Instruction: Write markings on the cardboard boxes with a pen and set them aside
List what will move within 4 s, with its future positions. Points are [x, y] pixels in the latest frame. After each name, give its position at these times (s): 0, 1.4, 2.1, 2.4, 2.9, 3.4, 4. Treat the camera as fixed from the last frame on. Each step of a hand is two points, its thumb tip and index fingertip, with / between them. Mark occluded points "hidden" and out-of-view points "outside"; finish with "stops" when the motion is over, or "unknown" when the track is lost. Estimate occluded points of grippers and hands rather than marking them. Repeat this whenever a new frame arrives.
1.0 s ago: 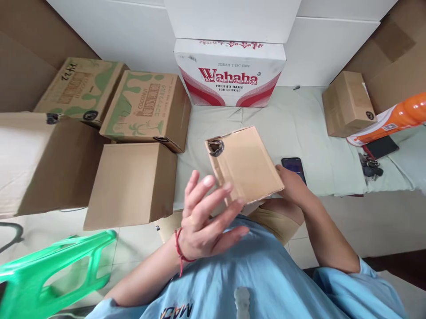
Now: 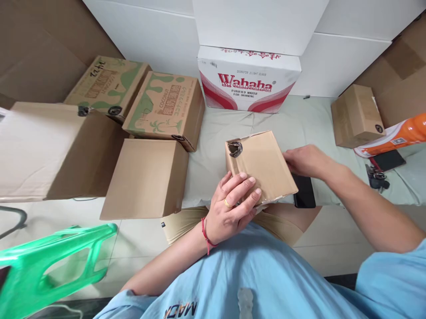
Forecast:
small plain cardboard box: [260, 170] [257, 169] [257, 170] [257, 170] [258, 168] [219, 175] [212, 182]
pen with clear barrel: hidden [273, 133] [270, 144] [273, 139] [331, 141] [272, 188] [267, 203]
left hand: [254, 206]/[262, 194] [254, 202]/[262, 192] [254, 203]/[262, 192] [254, 202]/[262, 191] [246, 204]/[255, 194] [184, 213]/[177, 204] [184, 210]/[185, 197]

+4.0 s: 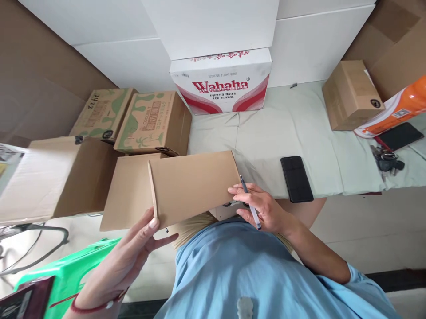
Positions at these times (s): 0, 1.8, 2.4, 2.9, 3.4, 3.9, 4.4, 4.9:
small plain cardboard box: [195, 187] [195, 123] [196, 126] stops
long narrow cardboard box: [351, 96] [351, 96] [351, 96] [346, 93] [327, 109] [300, 130] [234, 183] [237, 178]
pen with clear barrel: [250, 202] [341, 189] [322, 164] [311, 155] stops
left hand: [161, 217]/[170, 204] [238, 117]/[228, 124] [231, 175]/[231, 170] [224, 178]/[225, 170] [240, 169]/[242, 166] [238, 196]/[240, 198] [194, 214]/[190, 223] [204, 189]/[200, 177]
right hand: [239, 210]/[231, 203] [325, 182]/[323, 180] [329, 170]/[327, 150] [334, 113]/[375, 93] unknown

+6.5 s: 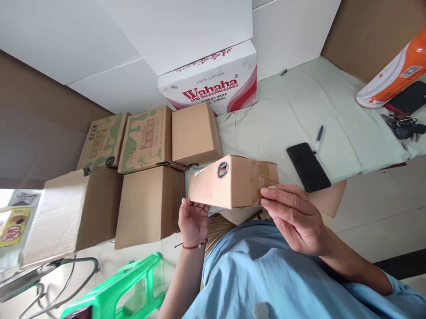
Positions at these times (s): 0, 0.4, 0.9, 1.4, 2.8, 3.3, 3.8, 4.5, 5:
long narrow cardboard box: [233, 182] [235, 173] [243, 172] [243, 173] [237, 173] [249, 180] [231, 184] [237, 174] [242, 176]
left hand: [183, 198]/[192, 199] [187, 202]/[190, 198] [206, 208]/[202, 198] [211, 215]/[198, 198] [187, 203]/[194, 195] [197, 233]/[194, 210] [192, 220]/[185, 204] [211, 221]/[199, 210] [194, 221]/[195, 218]
right hand: [273, 210]/[263, 200] [277, 193]/[280, 163] [281, 183]/[280, 174] [283, 183]/[283, 174] [283, 184]/[278, 173] [297, 181]/[294, 166] [274, 219]/[267, 201] [282, 170]/[278, 152] [328, 141]/[319, 134]

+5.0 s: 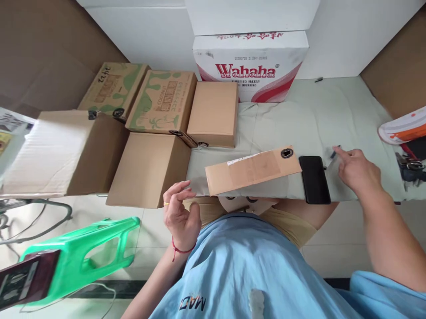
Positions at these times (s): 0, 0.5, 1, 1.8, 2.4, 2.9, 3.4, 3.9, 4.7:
long narrow cardboard box: [253, 170] [253, 171] [242, 178] stops
pen with clear barrel: [332, 157] [332, 158] [353, 164] [301, 162] [293, 166] [304, 164] [298, 161] [302, 166] [316, 167]
left hand: [194, 200]/[197, 197] [257, 194]/[263, 184] [241, 193]/[255, 173] [242, 193]/[251, 173] [242, 192]/[251, 172] [242, 193]/[252, 173] [241, 193]/[251, 172] [242, 193]/[251, 172] [237, 195]/[250, 172]
right hand: [338, 162]/[332, 153] [333, 166]/[336, 162] [338, 151]/[348, 153] [281, 151]/[279, 155] [274, 155]/[272, 158] [285, 153]/[282, 156] [280, 151]/[279, 154] [285, 157]/[284, 159] [299, 153]/[299, 147]

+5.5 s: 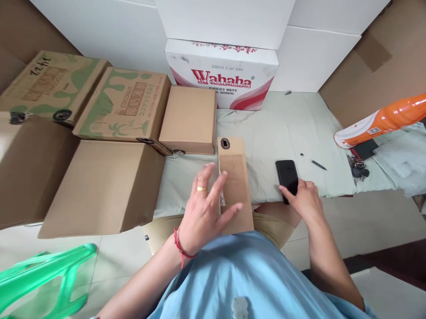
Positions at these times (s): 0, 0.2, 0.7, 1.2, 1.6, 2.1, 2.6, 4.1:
long narrow cardboard box: [234, 184] [236, 186] [237, 185] [237, 185] [237, 185] [237, 185] [229, 203] [181, 181]
black smartphone: [288, 180] [289, 179] [277, 174] [229, 162] [272, 157] [276, 176] [281, 178] [281, 178]
left hand: [239, 205]/[231, 174] [239, 235]/[249, 199] [242, 233]/[251, 197] [222, 236]/[214, 204] [210, 207]/[219, 213] [222, 202]/[234, 209] [213, 227]/[222, 219] [198, 207]/[163, 186]
right hand: [283, 184]/[297, 182] [278, 185]/[295, 180] [266, 183]/[284, 168] [220, 178]/[242, 155] [257, 170]/[281, 156] [268, 181]/[285, 170] [243, 226]/[235, 211] [312, 171]/[312, 169]

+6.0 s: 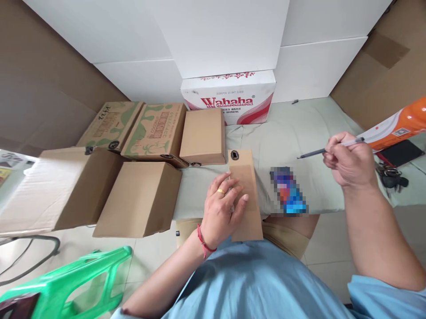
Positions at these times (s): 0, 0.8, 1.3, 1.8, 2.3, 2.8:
pen with clear barrel: [331, 149] [255, 147] [257, 149] [251, 150] [249, 149] [263, 163]
left hand: [243, 197]/[245, 191] [252, 192]/[257, 175] [252, 192]/[253, 172] [252, 192]/[254, 172] [252, 192]/[253, 173] [247, 194]/[244, 174]
right hand: [321, 149]/[327, 148] [241, 146]/[240, 149] [245, 147]/[242, 152] [239, 148]/[238, 154] [237, 149]/[236, 153] [252, 152]/[255, 152]

